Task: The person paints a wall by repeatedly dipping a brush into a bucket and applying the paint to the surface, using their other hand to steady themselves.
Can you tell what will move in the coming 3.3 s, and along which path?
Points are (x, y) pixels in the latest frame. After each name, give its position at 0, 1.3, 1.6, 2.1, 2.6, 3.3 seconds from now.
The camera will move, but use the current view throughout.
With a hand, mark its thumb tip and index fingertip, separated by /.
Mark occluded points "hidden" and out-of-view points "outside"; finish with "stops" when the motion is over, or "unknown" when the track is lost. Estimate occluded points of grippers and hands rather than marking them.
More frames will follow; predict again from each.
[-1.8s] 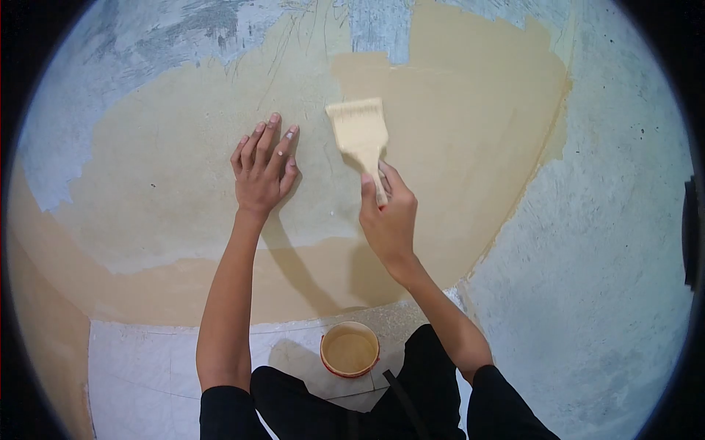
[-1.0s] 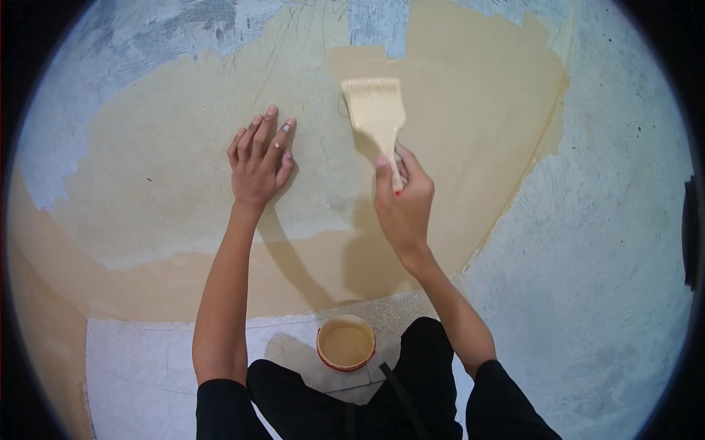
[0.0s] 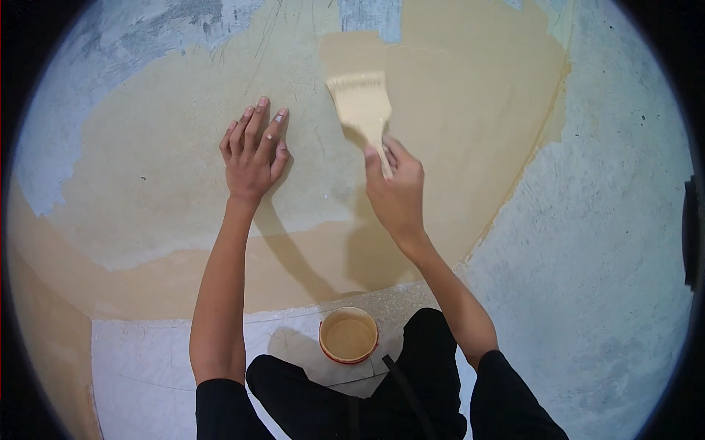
wide paint-covered brush: (365, 113) (353, 81) (350, 103) (352, 86) (354, 155) (356, 217)
right hand: (372, 149)/(372, 139) (358, 123)/(371, 92) (358, 143)/(367, 115) (359, 125)/(370, 96) (363, 198)/(371, 166) (362, 251)/(368, 228)

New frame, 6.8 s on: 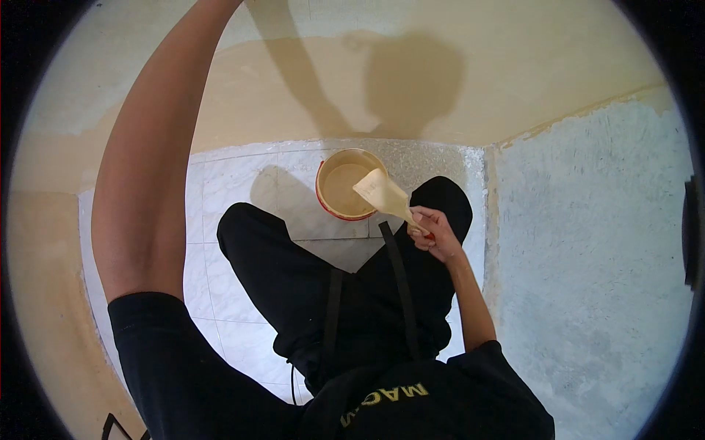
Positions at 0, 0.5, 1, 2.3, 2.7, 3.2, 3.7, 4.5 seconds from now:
wide paint-covered brush: hidden hidden (378, 188) hidden outside outside outside (424, 66)

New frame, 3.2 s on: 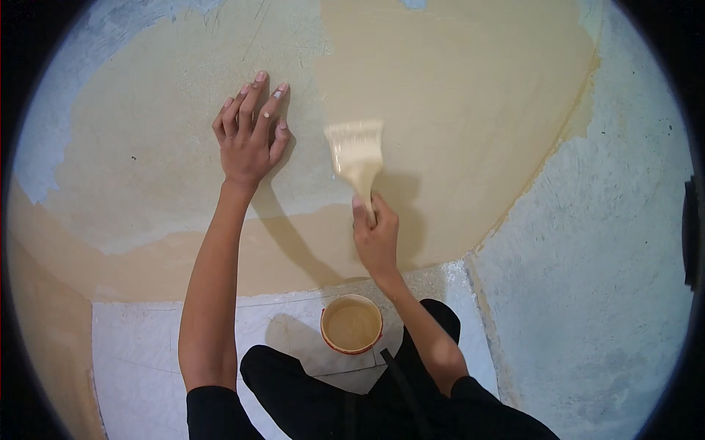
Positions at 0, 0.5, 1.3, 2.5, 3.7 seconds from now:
wide paint-covered brush: (358, 163) (365, 149) (381, 226) (351, 211) (351, 223)
right hand: (356, 201)/(358, 208) (362, 192)/(356, 198) (379, 261)/(381, 251) (351, 240)/(356, 229) (351, 251)/(353, 241)

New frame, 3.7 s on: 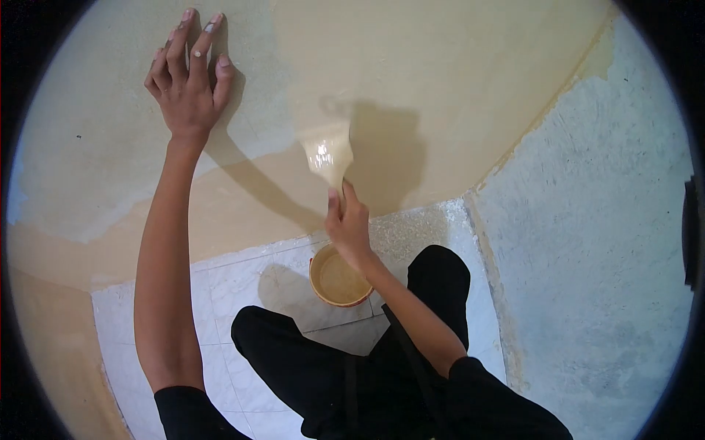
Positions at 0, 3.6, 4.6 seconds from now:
wide paint-covered brush: (331, 158) (380, 268) outside
right hand: (332, 192)/(334, 180) (407, 286)/(395, 288) (316, 3)/outside

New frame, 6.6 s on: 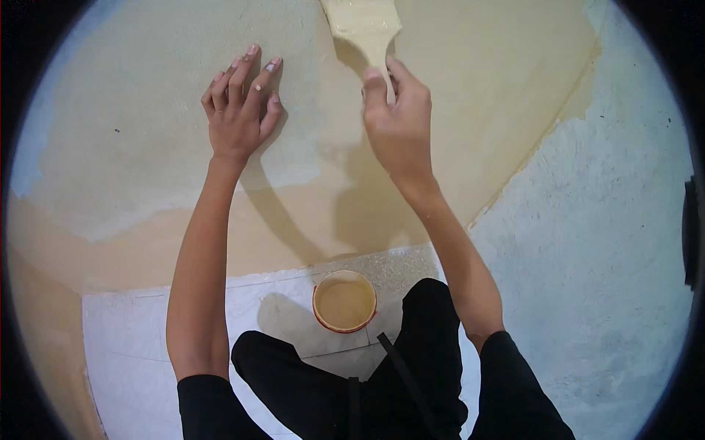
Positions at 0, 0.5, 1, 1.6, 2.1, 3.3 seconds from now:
wide paint-covered brush: (368, 27) (355, 194) (351, 156) (346, 134) (374, 187) (389, 197)
right hand: (375, 78)/(370, 81) (362, 226)/(361, 215) (356, 198)/(356, 185) (351, 182)/(356, 166) (378, 225)/(381, 215) (398, 227)/(398, 223)

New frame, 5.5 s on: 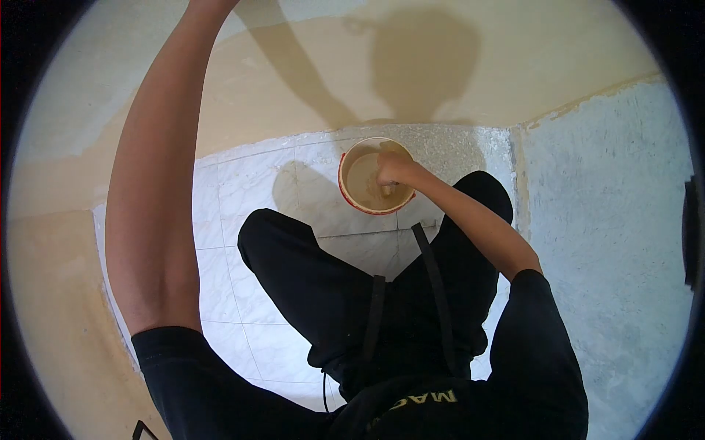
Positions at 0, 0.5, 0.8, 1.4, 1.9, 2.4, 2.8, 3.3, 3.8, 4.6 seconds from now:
wide paint-covered brush: hidden hidden hidden (415, 181) (466, 144) hidden hidden hidden hidden hidden

